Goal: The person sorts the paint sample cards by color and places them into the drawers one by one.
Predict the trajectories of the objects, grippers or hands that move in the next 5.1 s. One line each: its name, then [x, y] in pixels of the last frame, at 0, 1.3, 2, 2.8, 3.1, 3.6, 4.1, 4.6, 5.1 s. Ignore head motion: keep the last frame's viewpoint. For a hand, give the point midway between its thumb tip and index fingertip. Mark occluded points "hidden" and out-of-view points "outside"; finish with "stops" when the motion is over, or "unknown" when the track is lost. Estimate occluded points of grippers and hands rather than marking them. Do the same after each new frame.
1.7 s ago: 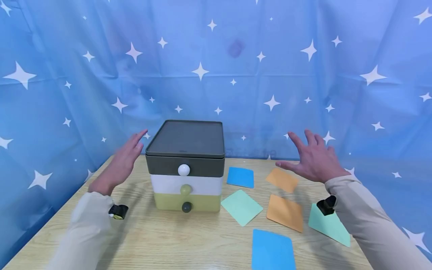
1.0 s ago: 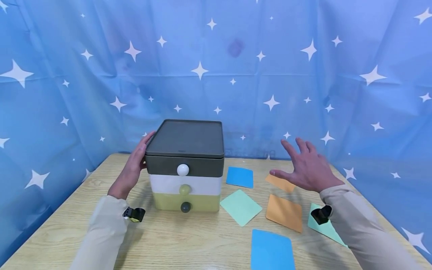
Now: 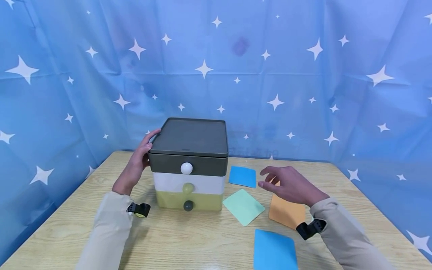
dark gray drawer with white knob: [188, 164] [188, 164] [188, 164] [188, 164] [188, 164] [187, 167] [186, 169] [185, 173] [184, 174]
right hand: [264, 181] [219, 193] [187, 176] [185, 171] [186, 172] [184, 178] [183, 183] [180, 193] [179, 194]

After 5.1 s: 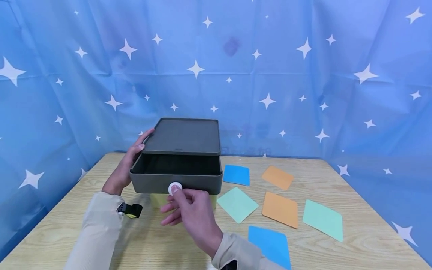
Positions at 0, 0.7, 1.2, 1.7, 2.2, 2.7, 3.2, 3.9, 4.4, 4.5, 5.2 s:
dark gray drawer with white knob: [178, 173] [177, 176] [177, 179] [176, 181] stops
right hand: [172, 193] [171, 198] [171, 203] [169, 209] [168, 210] [167, 208] [167, 212] outside [241, 212] [244, 205] [244, 203]

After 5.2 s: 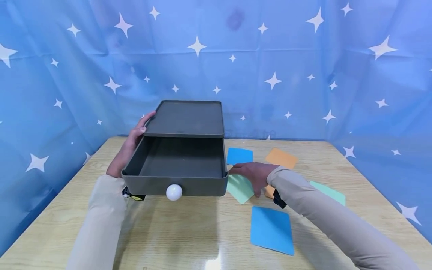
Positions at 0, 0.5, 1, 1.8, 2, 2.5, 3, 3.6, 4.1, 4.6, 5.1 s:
light green paint sample card: [242, 186] [241, 186] [241, 185] [243, 183] [244, 180] [245, 176] [246, 174] [246, 168] [245, 165] [245, 163] [243, 160]
right hand: [247, 187] [248, 188] [247, 187] [250, 184] [251, 182] [252, 179] [252, 177] [254, 173] [255, 169] [255, 167] [255, 164]

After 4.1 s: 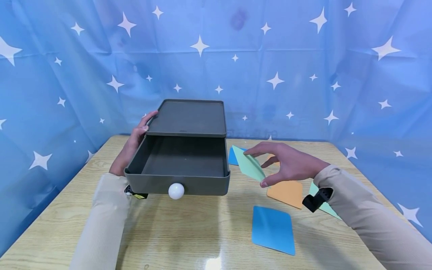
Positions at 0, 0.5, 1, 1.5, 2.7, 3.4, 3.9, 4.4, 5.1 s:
light green paint sample card: [248, 164] [248, 162] [247, 159] [242, 158] [230, 156] [227, 156] [224, 156] [221, 156] [217, 155]
right hand: [257, 169] [257, 167] [257, 164] [252, 163] [242, 161] [238, 163] [236, 162] [233, 162] [230, 160]

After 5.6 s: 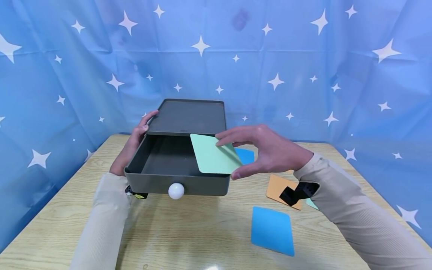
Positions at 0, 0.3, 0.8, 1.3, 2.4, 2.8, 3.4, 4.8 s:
light green paint sample card: [215, 154] [211, 156] [205, 157] [201, 159] [197, 158] [195, 157] [197, 162] [197, 162]
right hand: [229, 161] [225, 162] [219, 164] [214, 163] [206, 164] [203, 162] [205, 159] [249, 140]

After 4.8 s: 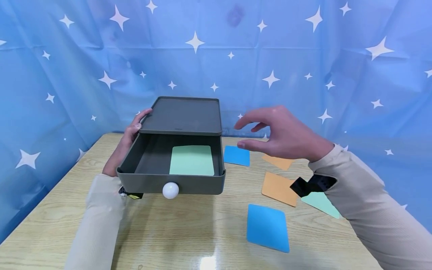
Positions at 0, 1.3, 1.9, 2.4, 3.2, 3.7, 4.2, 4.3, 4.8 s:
light green paint sample card: [322, 200] [322, 200] [322, 200] [322, 200] [319, 198] [320, 199] [316, 195] [315, 195] [310, 191]
right hand: [244, 139] [282, 167] [296, 187] [308, 194] [315, 197] [314, 200] [310, 195] [309, 195] [304, 191]

